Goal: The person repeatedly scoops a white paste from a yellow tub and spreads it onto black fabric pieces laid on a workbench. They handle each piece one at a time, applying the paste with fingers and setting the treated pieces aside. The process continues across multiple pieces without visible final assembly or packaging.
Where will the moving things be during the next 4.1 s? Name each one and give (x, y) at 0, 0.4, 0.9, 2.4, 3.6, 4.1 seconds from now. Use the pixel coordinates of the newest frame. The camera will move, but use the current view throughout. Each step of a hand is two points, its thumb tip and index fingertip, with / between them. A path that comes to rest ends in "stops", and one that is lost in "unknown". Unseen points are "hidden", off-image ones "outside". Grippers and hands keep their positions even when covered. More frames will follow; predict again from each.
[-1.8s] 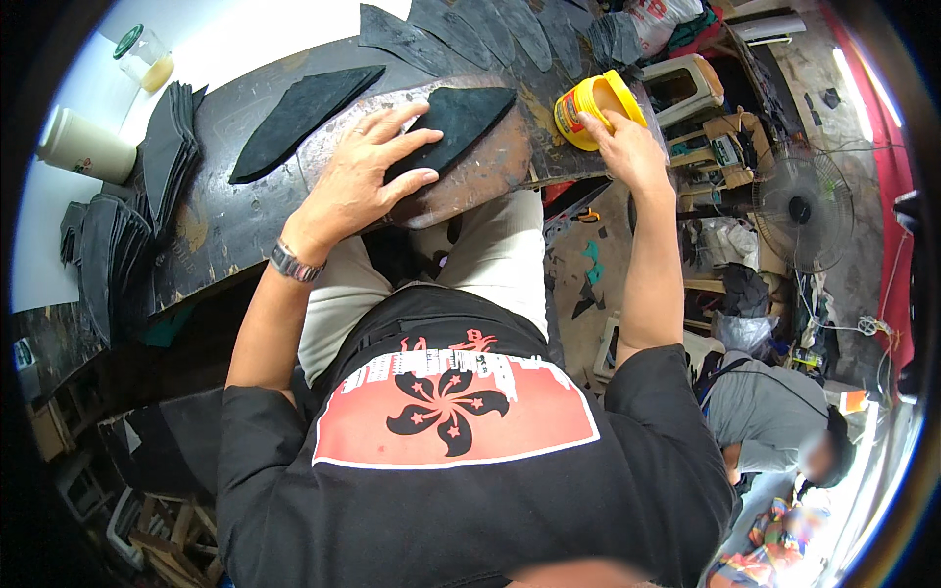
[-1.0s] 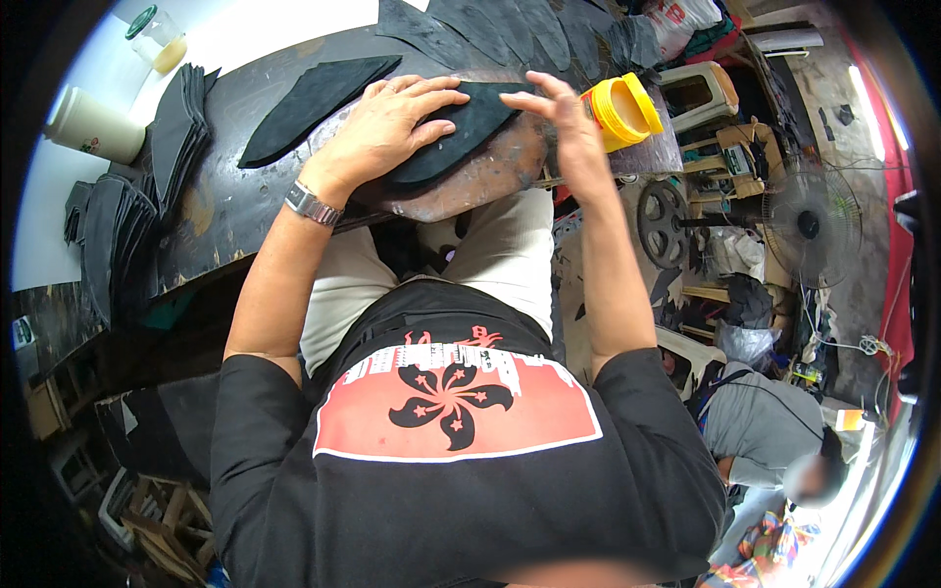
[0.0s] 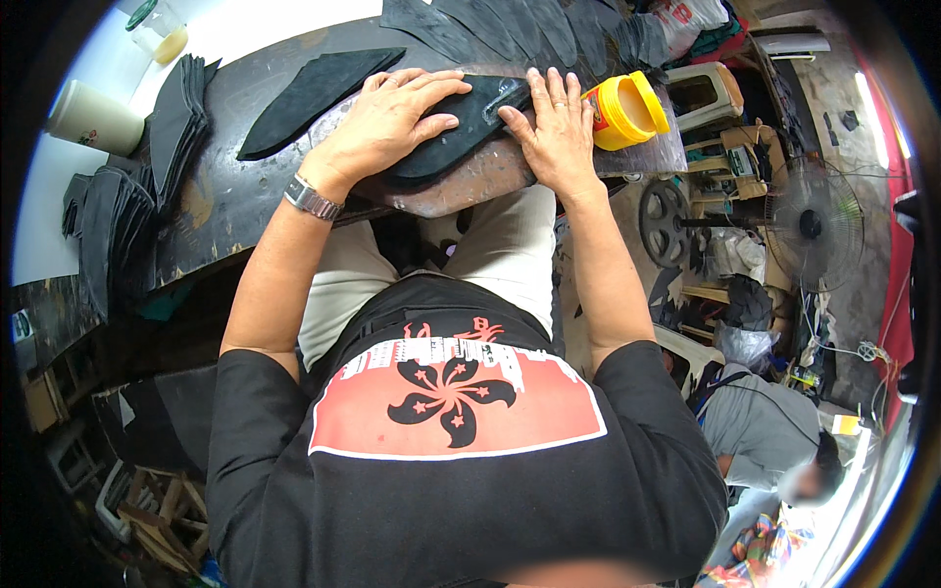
left hand: (453, 123)/(464, 88) (433, 111)/(461, 88) (437, 113)/(461, 85) (408, 182)/(406, 152) (413, 100)/(435, 96) (426, 108)/(434, 100)
right hand: (499, 115)/(530, 71) (490, 138)/(484, 94) (512, 147)/(446, 144) (444, 156)/(451, 92) (406, 226)/(385, 171) (450, 156)/(480, 98)

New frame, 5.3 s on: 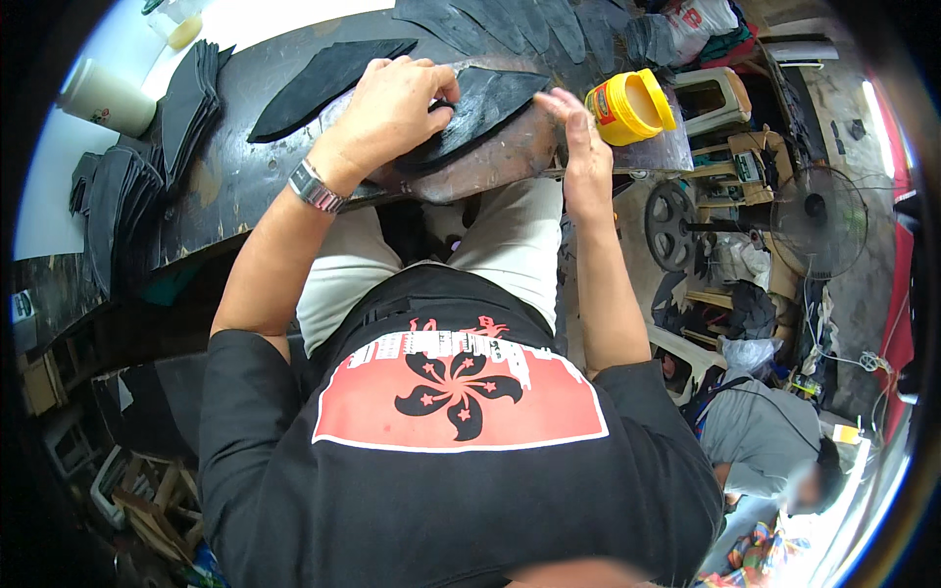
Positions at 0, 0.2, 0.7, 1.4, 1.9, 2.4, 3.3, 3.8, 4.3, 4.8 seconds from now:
black fabric piece: (473, 112) (474, 105) (472, 104) (470, 110) (491, 101) (407, 20) outside (362, 8) (374, 6) (375, 4)
left hand: (447, 109)/(446, 95) (443, 104)/(448, 90) (440, 105)/(449, 68) (442, 105)/(449, 74) (450, 100)/(468, 81) (368, 17)/outside outside (341, 11)/outside (350, 8)/outside outside
right hand: (578, 111)/(537, 98) (568, 91)/(546, 74) (478, 119)/(527, 68) (491, 119)/(486, 83) (620, 104)/(606, 67) (587, 93)/(587, 56) (549, 86)/(581, 58) (540, 86)/(578, 59) (546, 85)/(581, 58) (550, 85)/(583, 58)

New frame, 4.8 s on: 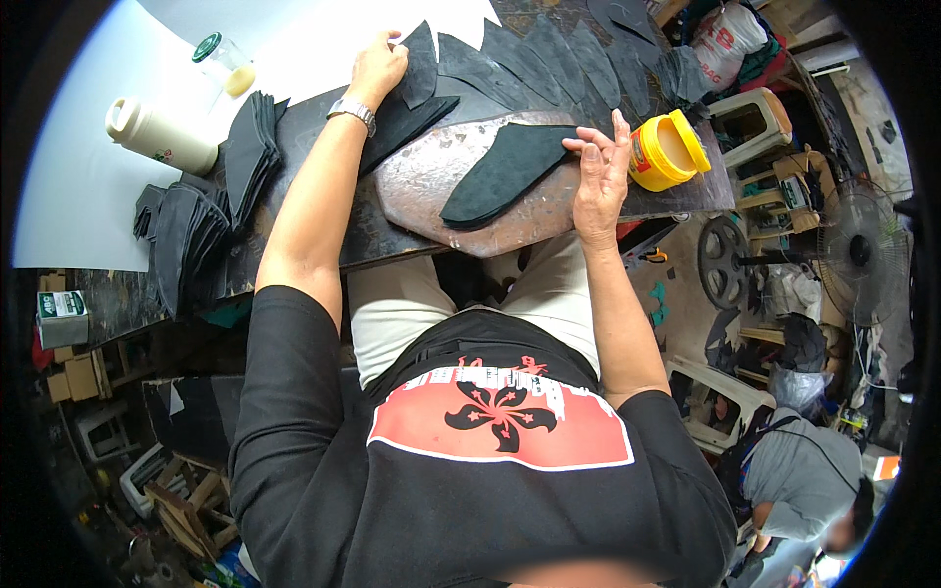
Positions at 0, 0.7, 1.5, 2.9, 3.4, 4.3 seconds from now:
left hand: (398, 48)/(396, 31) (416, 81)/(386, 38) (377, 143)/(360, 107) (487, 213)/(480, 182) (486, 216)/(480, 184) (478, 217)/(477, 185)
right hand: (585, 143)/(616, 111) (583, 144)/(616, 112) (590, 146)/(623, 115) (548, 155)/(566, 122) (540, 169)/(575, 133) (542, 194)/(512, 172)

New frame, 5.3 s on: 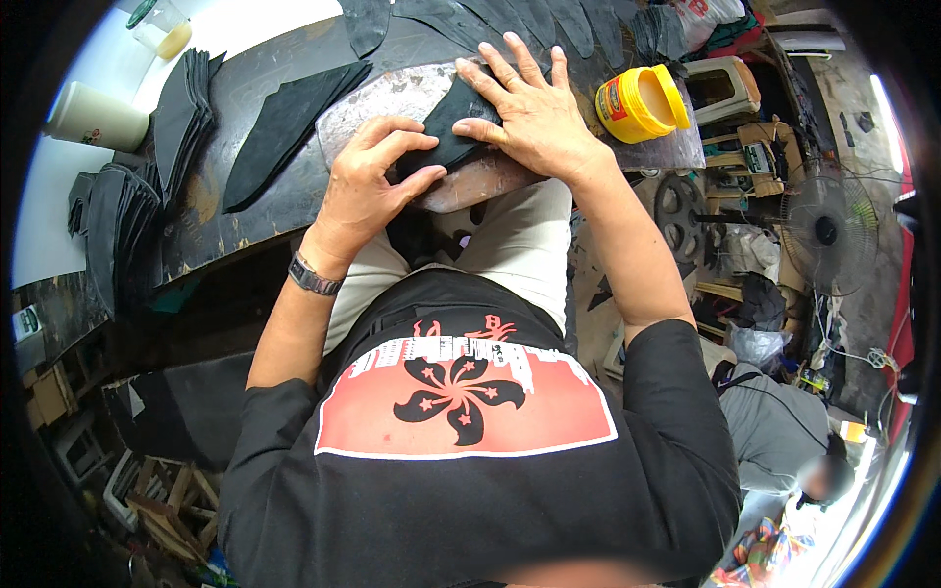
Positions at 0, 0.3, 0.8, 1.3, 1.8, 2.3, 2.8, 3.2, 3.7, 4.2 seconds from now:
left hand: (437, 172)/(431, 142) (437, 171)/(429, 141) (435, 171)/(425, 121) (436, 70)/(464, 70) (447, 79)/(463, 74) (452, 79)/(464, 76) (462, 90)/(465, 77) (460, 86)/(466, 73) (456, 78)/(459, 71) (461, 95)/(465, 75)
right hand: (458, 131)/(464, 64) (463, 158)/(449, 95) (446, 176)/(435, 109) (440, 183)/(432, 115) (430, 211)/(412, 146) (550, 159)/(560, 122) (645, 114)/(664, 122) (536, 157)/(520, 135) (452, 202)/(451, 134) (515, 116)/(525, 79)

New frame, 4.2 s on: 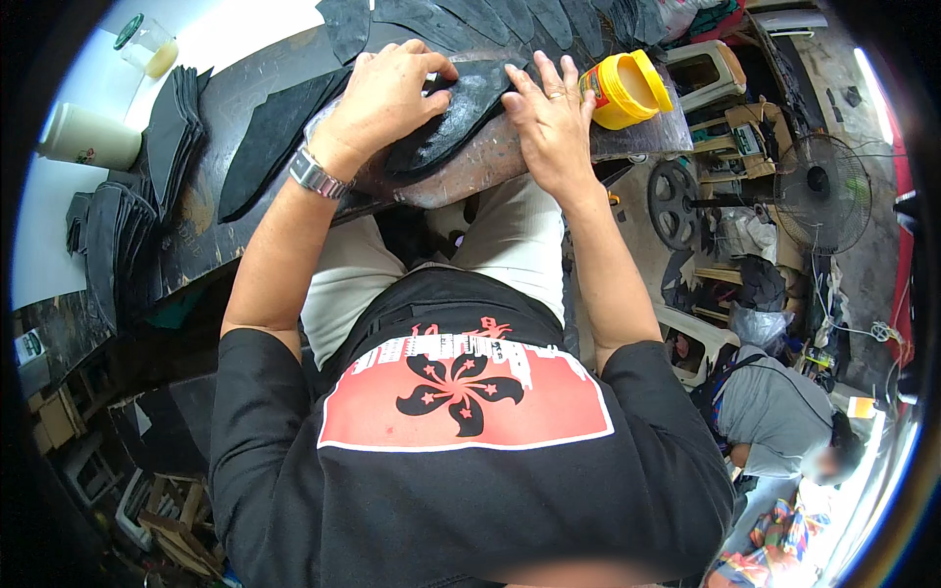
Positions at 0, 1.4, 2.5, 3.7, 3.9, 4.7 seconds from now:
black fabric piece: (459, 115) (466, 97) (306, 31) stops
left hand: (443, 94)/(447, 74) (444, 94)/(464, 65) (292, 30)/outside (425, 174)/(421, 132) (425, 177)/(421, 125) (417, 173)/(415, 143)
right hand: (498, 111)/(506, 74) (538, 74)/(538, 57) (518, 86)/(533, 39) (589, 90)/(605, 75) (613, 92)/(632, 94) (574, 76)/(544, 70)

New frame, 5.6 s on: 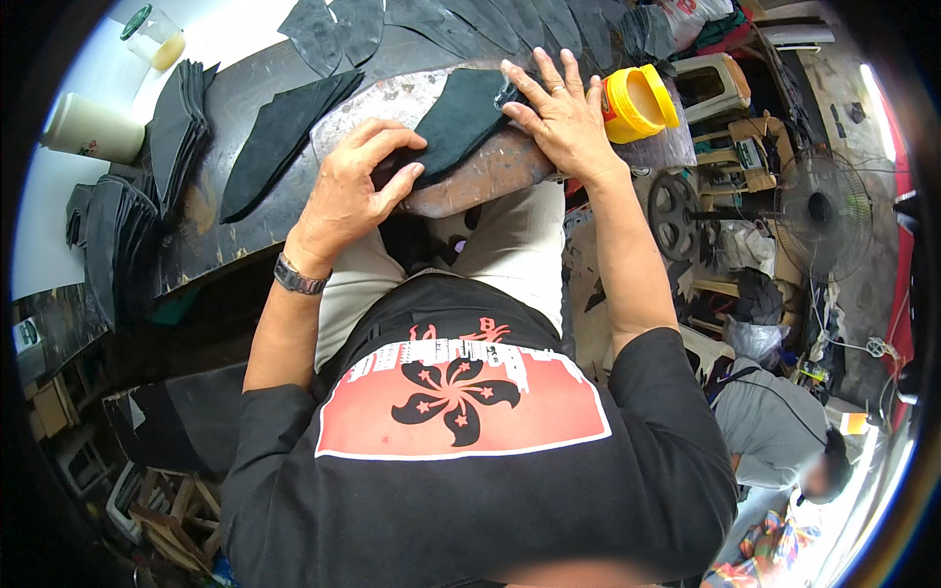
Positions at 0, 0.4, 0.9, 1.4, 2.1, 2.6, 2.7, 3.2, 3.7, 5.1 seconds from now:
left hand: (416, 168)/(417, 144) (412, 166)/(413, 139) (417, 165)/(419, 140) (417, 165)/(417, 141) (406, 149)/(409, 110) (424, 82)/(443, 80) (424, 83)/(444, 81) (430, 85)/(441, 81) (434, 84)/(441, 81) (459, 89)/(455, 62)
right hand: (503, 111)/(507, 67) (460, 177)/(446, 127) (461, 116)/(498, 63) (467, 118)/(489, 59) (439, 179)/(422, 120) (430, 206)/(411, 147) (422, 223)/(401, 162) (446, 202)/(466, 125) (428, 224)/(425, 158) (483, 141)/(503, 92)

